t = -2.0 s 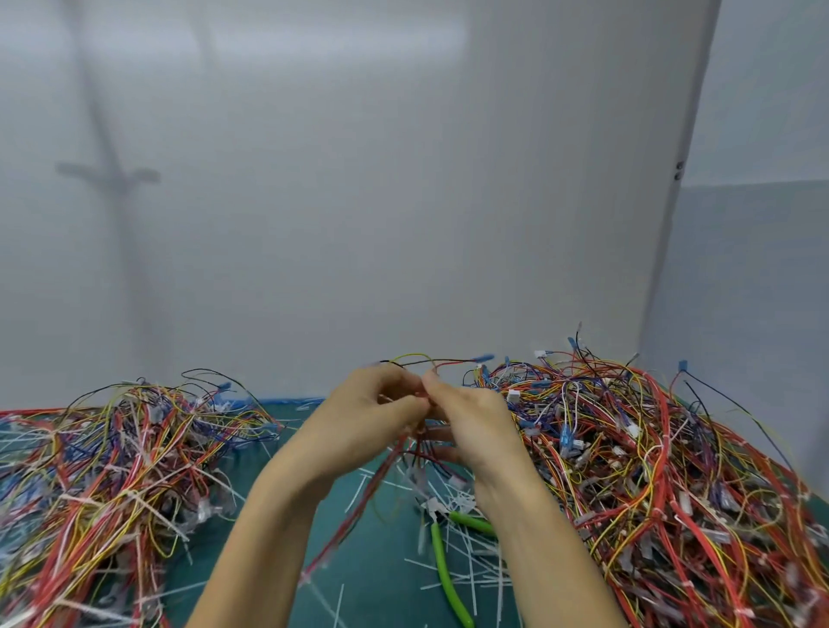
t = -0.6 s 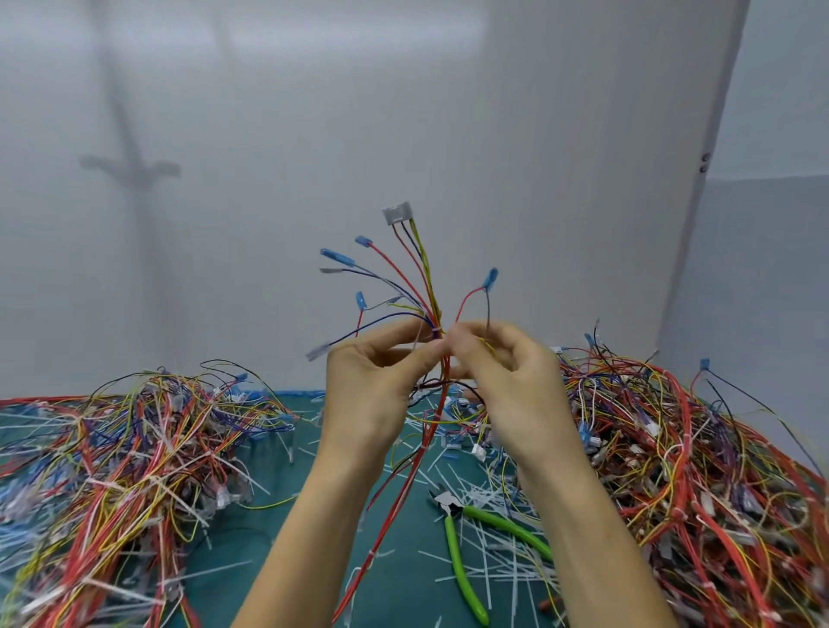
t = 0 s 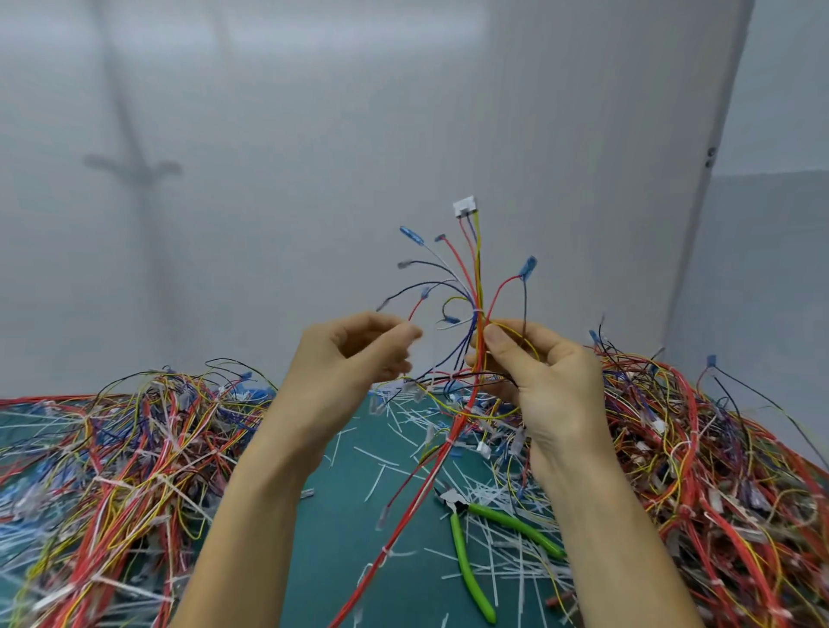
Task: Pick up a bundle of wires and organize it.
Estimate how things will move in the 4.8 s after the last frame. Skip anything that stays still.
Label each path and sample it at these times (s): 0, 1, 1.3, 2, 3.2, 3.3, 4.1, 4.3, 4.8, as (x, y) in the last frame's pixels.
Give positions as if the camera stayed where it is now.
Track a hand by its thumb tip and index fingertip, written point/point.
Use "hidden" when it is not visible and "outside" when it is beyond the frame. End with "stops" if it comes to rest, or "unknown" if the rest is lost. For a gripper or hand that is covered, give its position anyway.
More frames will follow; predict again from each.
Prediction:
multicolored wire bundle: (478, 373) (432, 361) (446, 368) (423, 368) (438, 345) (434, 346) (365, 380) (356, 376) (384, 369)
left hand: (416, 330)/(419, 334) (409, 318)/(403, 296) (440, 366)/(417, 354) (444, 376)/(454, 365) (395, 324)/(439, 358) (391, 325)/(441, 355) (342, 336)/(364, 329) (339, 337)/(348, 324) (388, 335)/(400, 305)
right hand: (485, 329)/(482, 326) (408, 390)/(404, 346) (437, 352)/(420, 315) (425, 358)/(423, 307) (424, 355)/(400, 363) (418, 361)/(395, 369) (391, 449)/(380, 455) (402, 456)/(392, 444) (470, 346)/(445, 343)

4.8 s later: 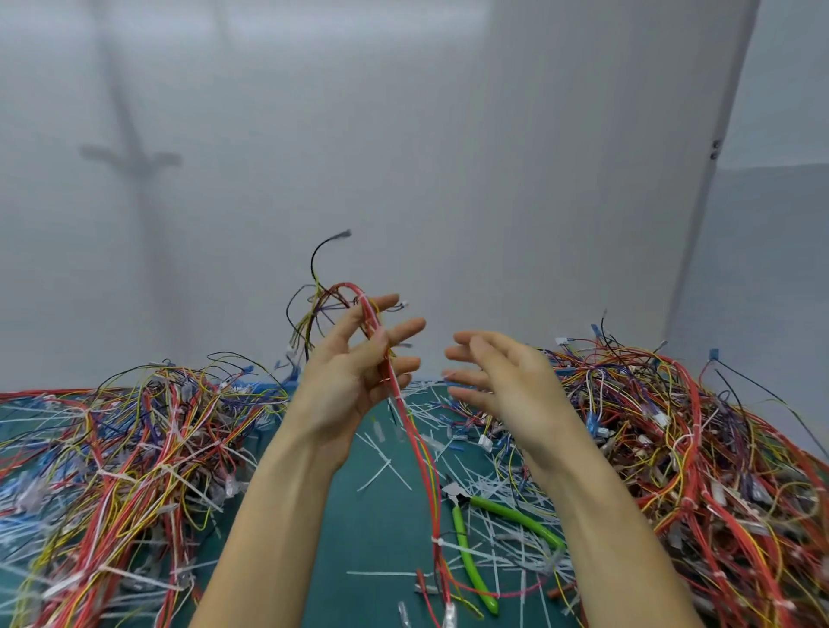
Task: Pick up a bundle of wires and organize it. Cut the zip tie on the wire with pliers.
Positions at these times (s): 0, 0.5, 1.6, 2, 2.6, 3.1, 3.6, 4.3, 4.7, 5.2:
multicolored wire bundle: (386, 363) (450, 352) (399, 385) (378, 399) (380, 392) (382, 389) (415, 387) (404, 384) (416, 380) (416, 377)
green-handled cutting pliers: (473, 518) (473, 518) (473, 518) (473, 518) (471, 520) (476, 372) (543, 312) (433, 346) (427, 341) (430, 337)
left hand: (391, 328)/(402, 298) (437, 395)/(481, 407) (359, 310)/(374, 318) (334, 288)/(345, 309) (343, 308)/(375, 314) (349, 297)/(376, 294) (388, 316)/(404, 305) (376, 307)/(397, 295) (396, 307)/(415, 293) (392, 306)/(411, 292)
right hand: (473, 339)/(447, 336) (430, 331)/(451, 302) (387, 404)/(381, 365) (479, 454)/(472, 446) (508, 488)/(498, 494) (488, 368)/(486, 361) (483, 318)/(523, 328) (436, 342)/(432, 388) (437, 336)/(429, 390) (440, 334)/(439, 390)

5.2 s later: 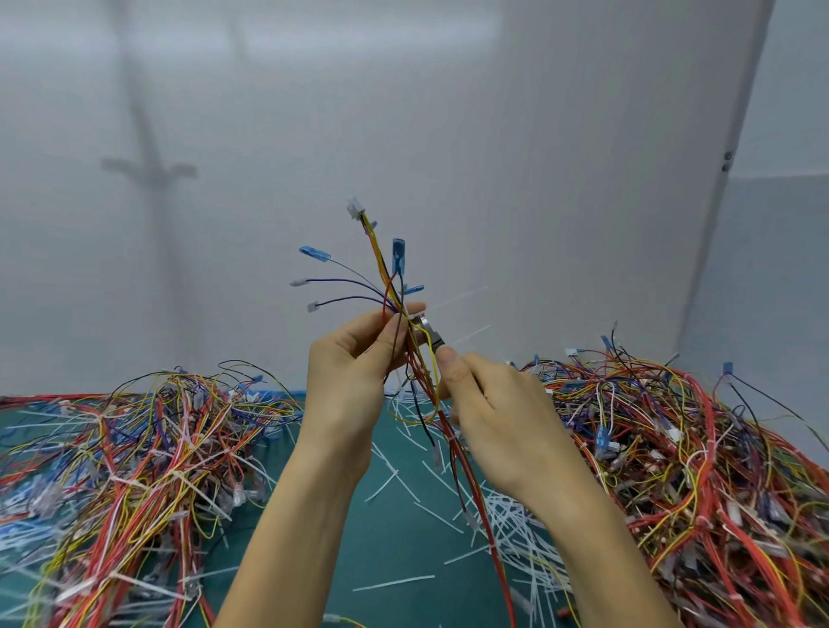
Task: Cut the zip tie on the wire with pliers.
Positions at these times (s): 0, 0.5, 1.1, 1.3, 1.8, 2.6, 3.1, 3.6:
multicolored wire bundle: (426, 388) (429, 388) (430, 385) (431, 386) (415, 388) (415, 385) (428, 374) (436, 373)
green-handled cutting pliers: (443, 352) (448, 351) (449, 350) (449, 351) (506, 353) (490, 345) (512, 330) (515, 328)
left hand: (402, 317)/(422, 304) (411, 321)/(428, 308) (413, 321)/(428, 308) (414, 320)/(429, 308) (390, 314)/(403, 310) (368, 307)/(409, 297) (452, 354)/(412, 272) (440, 347)/(424, 293)
right hand: (451, 347)/(449, 402) (449, 346)/(456, 404) (447, 343)/(457, 410) (447, 340)/(459, 410) (459, 355)/(463, 373) (454, 336)/(449, 350) (468, 320)/(455, 336) (470, 322)/(461, 334)

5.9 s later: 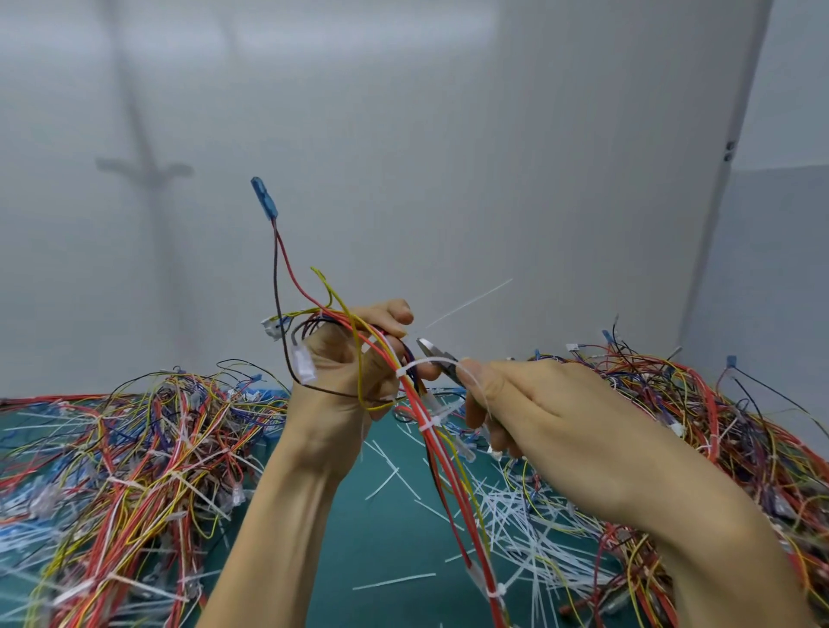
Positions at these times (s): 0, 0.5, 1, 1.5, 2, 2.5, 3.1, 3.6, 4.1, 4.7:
multicolored wire bundle: hidden hidden (414, 389) (420, 384) (444, 389) (450, 393) (493, 362) (480, 367) (498, 358) (494, 350)
green-handled cutting pliers: (456, 372) (441, 363) (435, 364) (489, 340) (492, 367) (489, 367) (533, 345) (517, 346) (536, 342) (528, 344)
right hand: (468, 356)/(485, 423) (450, 364)/(498, 420) (442, 362)/(501, 415) (502, 314)/(495, 397) (445, 369)/(461, 390) (448, 385)/(446, 388) (496, 350)/(484, 349) (482, 358)/(469, 359) (497, 346)/(484, 340) (490, 342)/(482, 335)

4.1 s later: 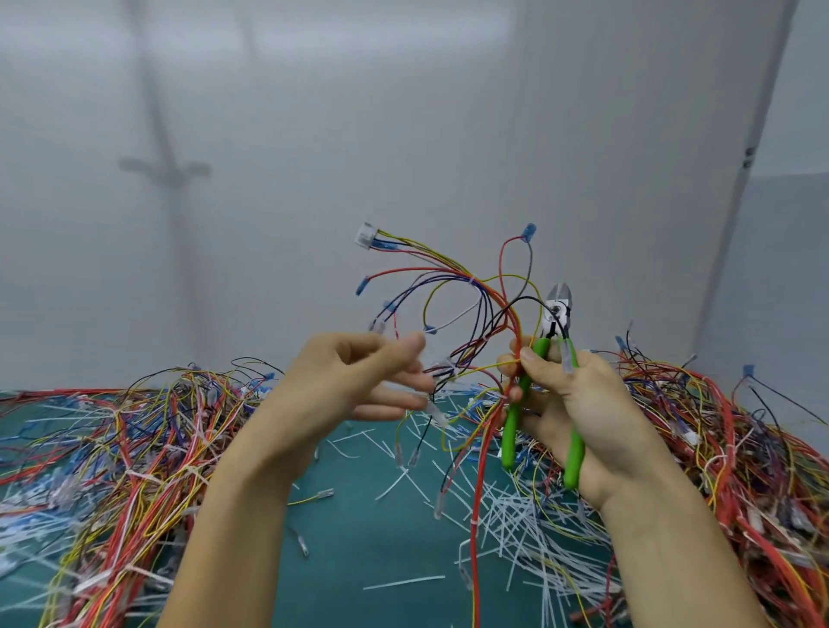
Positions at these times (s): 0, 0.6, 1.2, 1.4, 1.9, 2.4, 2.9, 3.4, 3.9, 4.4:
multicolored wire bundle: (513, 363) (509, 355) (504, 363) (463, 365) (418, 372) (443, 389) (450, 390) (439, 380) (459, 380) (452, 395)
green-handled cutting pliers: (552, 347) (544, 349) (556, 356) (543, 367) (493, 364) (477, 367) (482, 366) (486, 358) (516, 358) (492, 361)
left hand: (432, 336)/(424, 369) (467, 353)/(454, 340) (457, 343)/(460, 336) (429, 333)/(429, 328) (402, 325)/(378, 318) (430, 330)/(418, 319) (435, 336)/(426, 321) (421, 333)/(416, 321) (415, 339)/(434, 334) (449, 347)/(462, 368)
right hand: (512, 350)/(499, 344) (506, 346)/(498, 340) (514, 347)/(507, 352) (508, 360)/(500, 371) (481, 361)/(499, 408) (451, 364)/(483, 377) (453, 366)/(480, 376) (470, 345)/(491, 397) (467, 345)/(460, 366) (438, 379)/(445, 371)

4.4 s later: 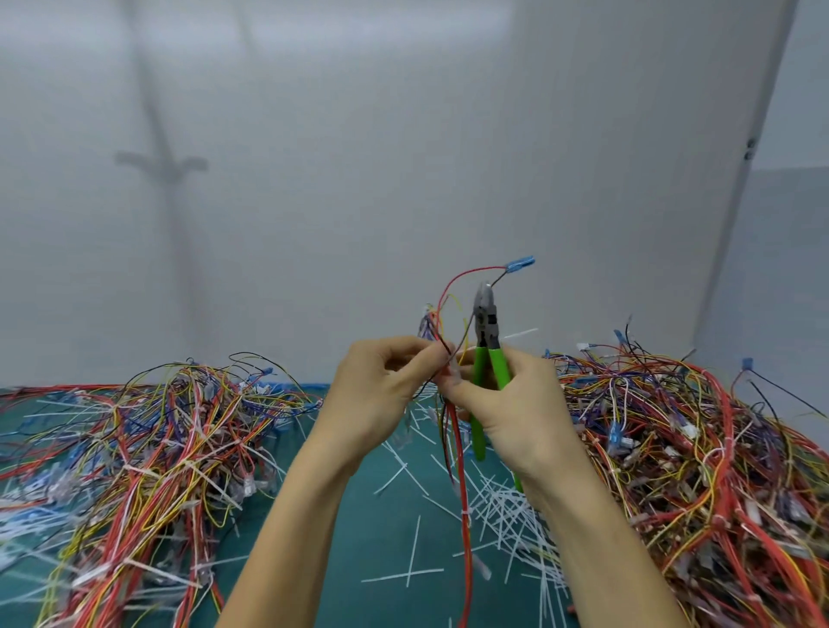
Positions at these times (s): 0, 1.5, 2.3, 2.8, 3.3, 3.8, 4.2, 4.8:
multicolored wire bundle: (449, 388) (432, 378) (442, 379) (444, 384) (440, 387) (386, 380) (382, 386) (427, 387)
green-handled cutting pliers: (490, 354) (465, 354) (474, 370) (471, 371) (464, 369) (478, 369) (490, 354) (522, 341)
left hand: (446, 340)/(460, 361) (428, 337)/(432, 321) (437, 348)/(440, 323) (445, 349)/(445, 326) (434, 349)/(442, 327) (378, 310)/(384, 319) (374, 330)/(375, 327) (397, 345)/(431, 358)
right hand: (435, 372)/(442, 364) (461, 343)/(486, 404) (457, 352)/(494, 412) (448, 354)/(491, 412) (446, 354)/(479, 424) (436, 380)/(433, 390) (435, 344)/(435, 364) (450, 353)/(482, 345)

